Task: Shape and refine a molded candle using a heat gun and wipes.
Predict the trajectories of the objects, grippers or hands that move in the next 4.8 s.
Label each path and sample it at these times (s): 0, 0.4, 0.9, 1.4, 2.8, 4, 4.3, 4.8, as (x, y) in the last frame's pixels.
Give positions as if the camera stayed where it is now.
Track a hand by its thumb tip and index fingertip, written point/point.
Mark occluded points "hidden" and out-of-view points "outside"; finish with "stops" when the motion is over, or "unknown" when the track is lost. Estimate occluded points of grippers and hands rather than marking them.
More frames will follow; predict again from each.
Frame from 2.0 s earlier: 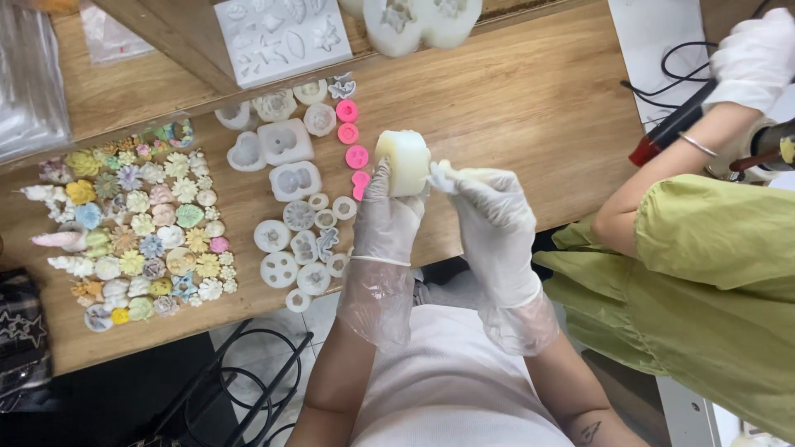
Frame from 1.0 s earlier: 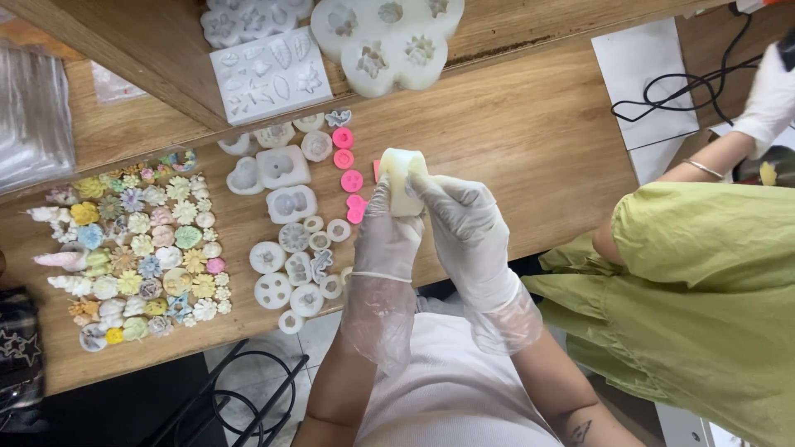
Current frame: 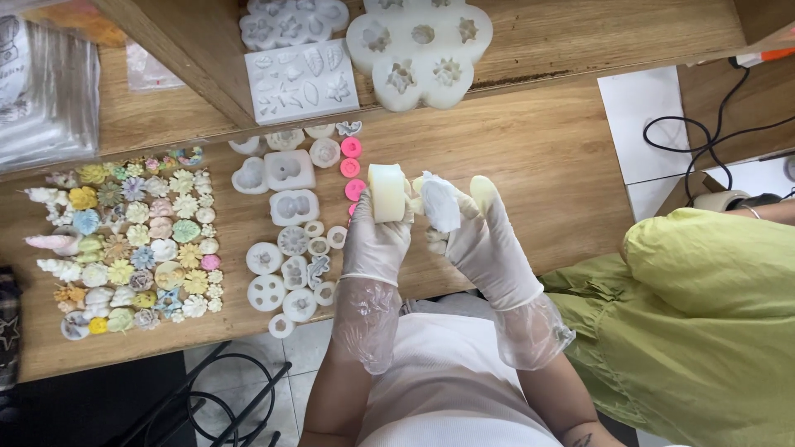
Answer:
round translucent white silicone mold: (388, 192) (394, 195) (399, 212) (422, 229) (403, 225) (406, 245) (411, 232) (393, 197)
small crumpled white wipe: (439, 202) (457, 194) (465, 178) (439, 197) (446, 193) (447, 207) (454, 198) (413, 167)
left hand: (368, 187)/(383, 173) (374, 192)/(385, 182) (381, 210)/(393, 192) (422, 224)/(423, 217) (528, 173)/(509, 142) (408, 240)/(408, 224) (404, 234)/(408, 217) (384, 189)/(399, 166)
right hand: (486, 190)/(431, 185) (458, 195)/(456, 182) (476, 176)/(462, 157) (438, 183)/(443, 186) (525, 119)/(484, 110) (448, 202)/(467, 199) (450, 200)/(452, 196) (416, 174)/(412, 150)

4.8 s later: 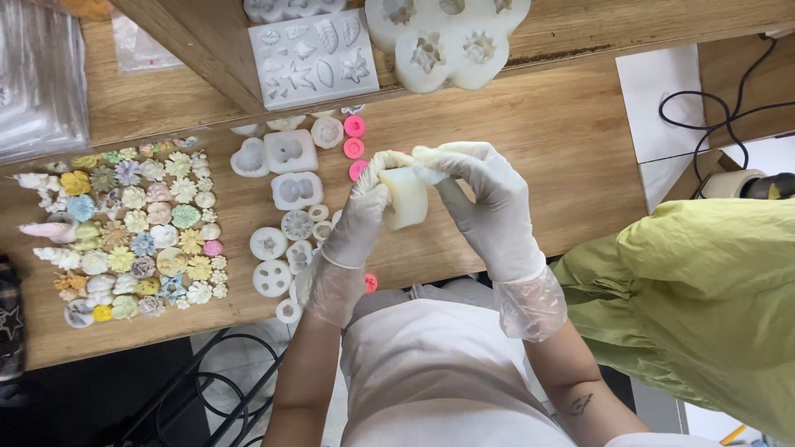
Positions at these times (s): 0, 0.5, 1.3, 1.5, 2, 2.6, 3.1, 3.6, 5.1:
round translucent white silicone mold: (404, 197) (397, 189) (396, 182) (391, 180) (389, 180) (401, 194) (401, 204) (398, 191) (372, 183)
small crumpled white wipe: (430, 173) (400, 187) (430, 179) (418, 190) (394, 212) (443, 189) (407, 177) hidden hidden
left hand: (394, 188)/(410, 165) (388, 173)/(396, 156) (379, 167)/(392, 151) (380, 165)/(388, 150) (369, 166)/(381, 156) (400, 198)/(395, 171) (388, 204)/(399, 177) (384, 175)/(390, 161) (349, 172)/(372, 163)
right hand: (433, 180)/(429, 155) (422, 211)/(416, 190) (438, 194)/(430, 172) (416, 204)/(396, 179) (412, 221)/(395, 202) (447, 191)/(435, 181) (430, 180)/(410, 155) (432, 201)/(411, 181) (409, 244)/(391, 215)

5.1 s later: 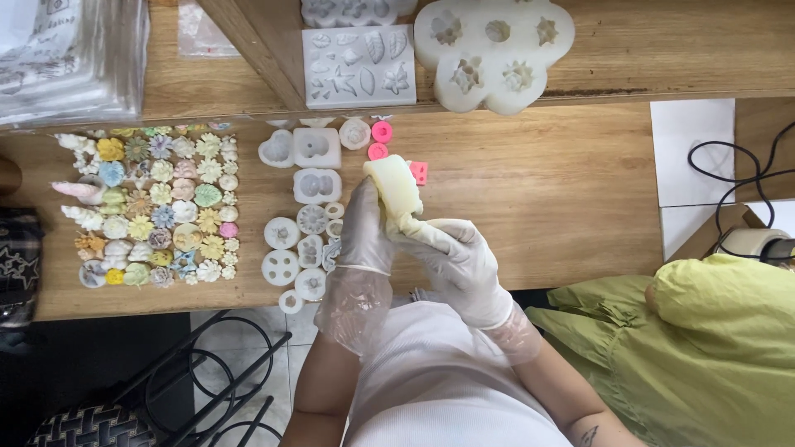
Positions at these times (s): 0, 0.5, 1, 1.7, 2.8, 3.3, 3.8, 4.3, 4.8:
round translucent white silicone mold: (394, 187) (405, 197) (411, 191) (456, 240) (478, 287) (470, 285) (480, 299) (478, 292) (472, 273)
small crumpled white wipe: hidden hidden hidden hidden (533, 285) (520, 277) (535, 302) (554, 274) (525, 261)
left hand: (373, 173)/(397, 168) (385, 181)/(403, 172) (391, 185)/(408, 174) (447, 220)/(466, 216) (487, 269)/(492, 275) (476, 272)/(485, 274) (471, 285)/(490, 274) (470, 279)/(492, 268) (465, 265)/(493, 255)
right hand: (421, 256)/(407, 226) (442, 180)/(427, 163) (450, 196)/(446, 172) (508, 250)/(519, 228) (532, 287)/(541, 271) (523, 282)/(528, 263) (543, 298)/(559, 276) (542, 277)/(551, 256) (529, 261)/(536, 241)

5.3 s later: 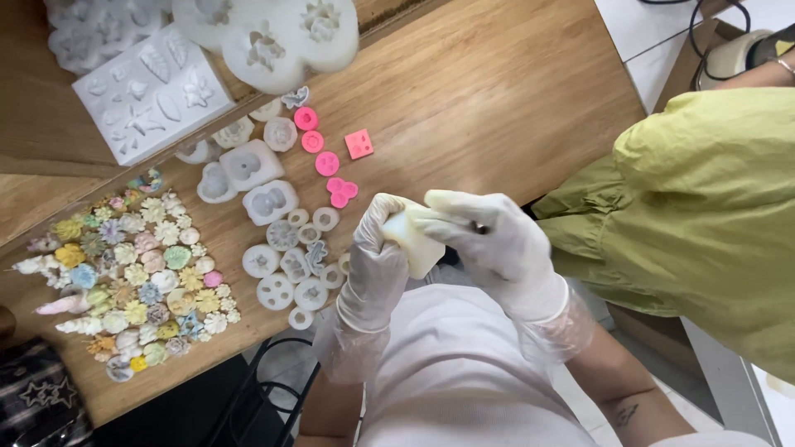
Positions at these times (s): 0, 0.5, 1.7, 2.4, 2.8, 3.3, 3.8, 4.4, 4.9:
round translucent white silicone mold: (414, 241) (397, 244) (409, 218) (390, 229) (382, 221) (366, 193) (377, 187) (403, 197) (405, 184)
small crumpled white wipe: (438, 217) (443, 221) (470, 209) (369, 212) (362, 208) (372, 240) (428, 213) (425, 181) (430, 211)
left hand: (396, 240)/(409, 220) (393, 228)/(403, 216) (390, 215)/(409, 178) (380, 223)/(382, 193) (353, 209)/(375, 185) (341, 189)/(361, 174) (350, 173)/(366, 157) (387, 185)/(404, 177) (386, 179)/(405, 170)
right hand: (434, 214)/(425, 199) (445, 218)/(429, 197) (464, 210)/(469, 188) (399, 219)/(371, 201) (403, 238)/(372, 209) (397, 261)/(371, 234) (429, 227)/(422, 211) (428, 193)/(427, 175) (435, 205)/(434, 192)

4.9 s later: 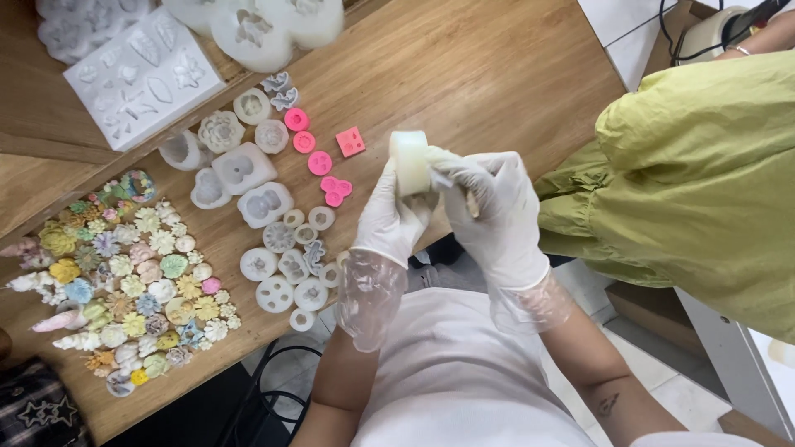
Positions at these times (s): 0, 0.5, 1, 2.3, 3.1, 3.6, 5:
round translucent white silicone mold: (410, 163) (414, 164) (411, 179) (370, 179) (362, 195) (404, 204) (474, 442)
small crumpled white wipe: (440, 178) (419, 192) (452, 131) hidden hidden hidden (550, 436)
left hand: (391, 158)/(409, 148) (400, 172)/(410, 162) (393, 178)/(399, 170) (374, 177)/(387, 179) (362, 200)/(385, 204) (441, 253)/(436, 236) (471, 419)/(437, 446)
right hand: (445, 173)/(443, 156) (444, 170)/(439, 157) (451, 150)/(454, 139) (385, 193)/(381, 185) (363, 213)/(365, 213) (411, 239)/(401, 235) (563, 419)/(570, 428)

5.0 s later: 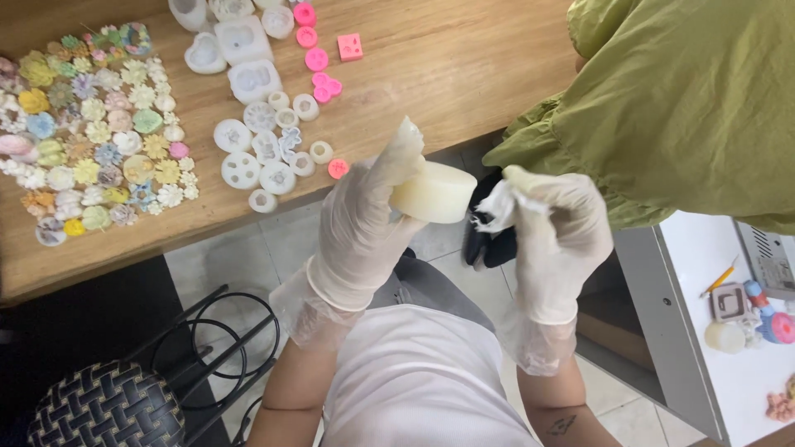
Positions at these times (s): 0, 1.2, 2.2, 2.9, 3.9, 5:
round translucent white silicone mold: (434, 192) (368, 87) (308, 33) (310, 38) (304, 49) (297, 60)
small crumpled white wipe: (502, 205) hidden hidden (331, 11) (329, 3) (333, 0)
left hand: (430, 206)/(405, 143) (366, 105)/(346, 37) (318, 49)/outside (324, 53)/outside (313, 58)/(262, 8) (289, 57)/(320, 47)
right hand: (515, 186)/(521, 187) (396, 71)/(391, 60) (331, 3)/outside outside (333, 6)/outside (339, 2)/outside

